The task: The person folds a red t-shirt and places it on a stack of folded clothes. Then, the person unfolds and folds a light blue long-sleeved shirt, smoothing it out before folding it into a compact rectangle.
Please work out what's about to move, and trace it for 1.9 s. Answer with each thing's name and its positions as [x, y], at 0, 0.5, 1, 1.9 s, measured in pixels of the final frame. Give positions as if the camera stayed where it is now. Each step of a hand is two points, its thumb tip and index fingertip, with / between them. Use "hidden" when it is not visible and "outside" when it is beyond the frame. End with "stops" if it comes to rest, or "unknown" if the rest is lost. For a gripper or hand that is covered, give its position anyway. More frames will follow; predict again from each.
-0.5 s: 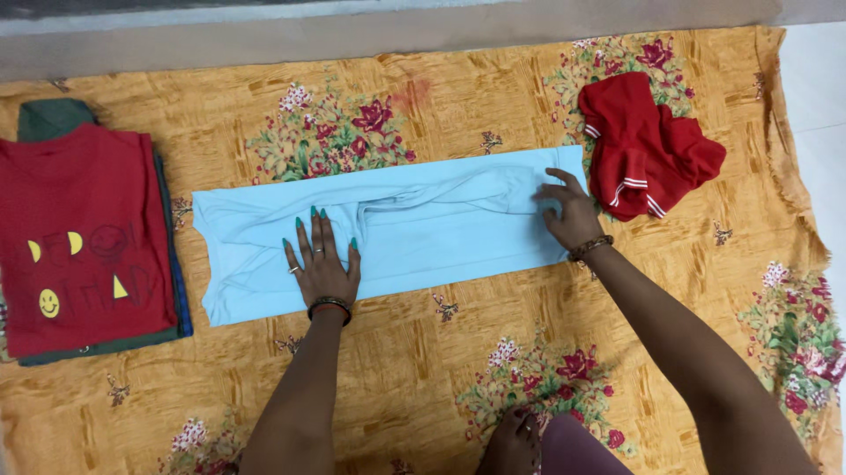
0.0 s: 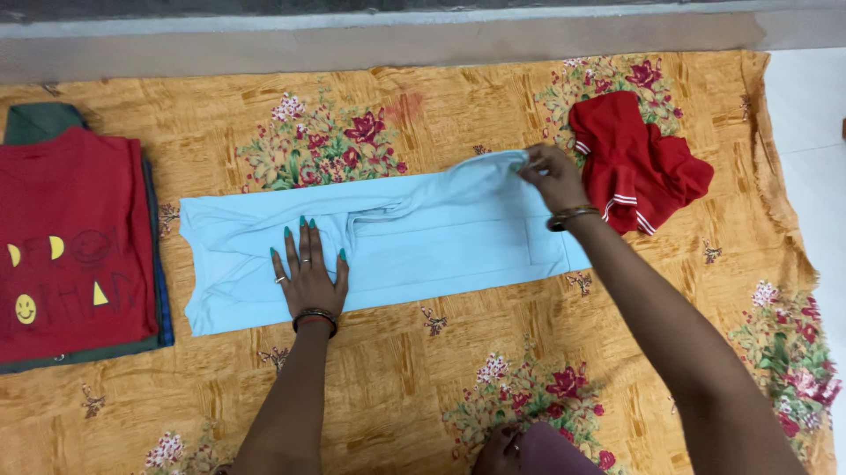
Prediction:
left hand: [341, 258]/[310, 226] [341, 258]/[312, 221] [335, 259]/[311, 216] [361, 249]/[338, 211]
right hand: [519, 170]/[524, 160] [540, 181]/[528, 182] [520, 200]/[521, 165] [504, 195]/[505, 183]

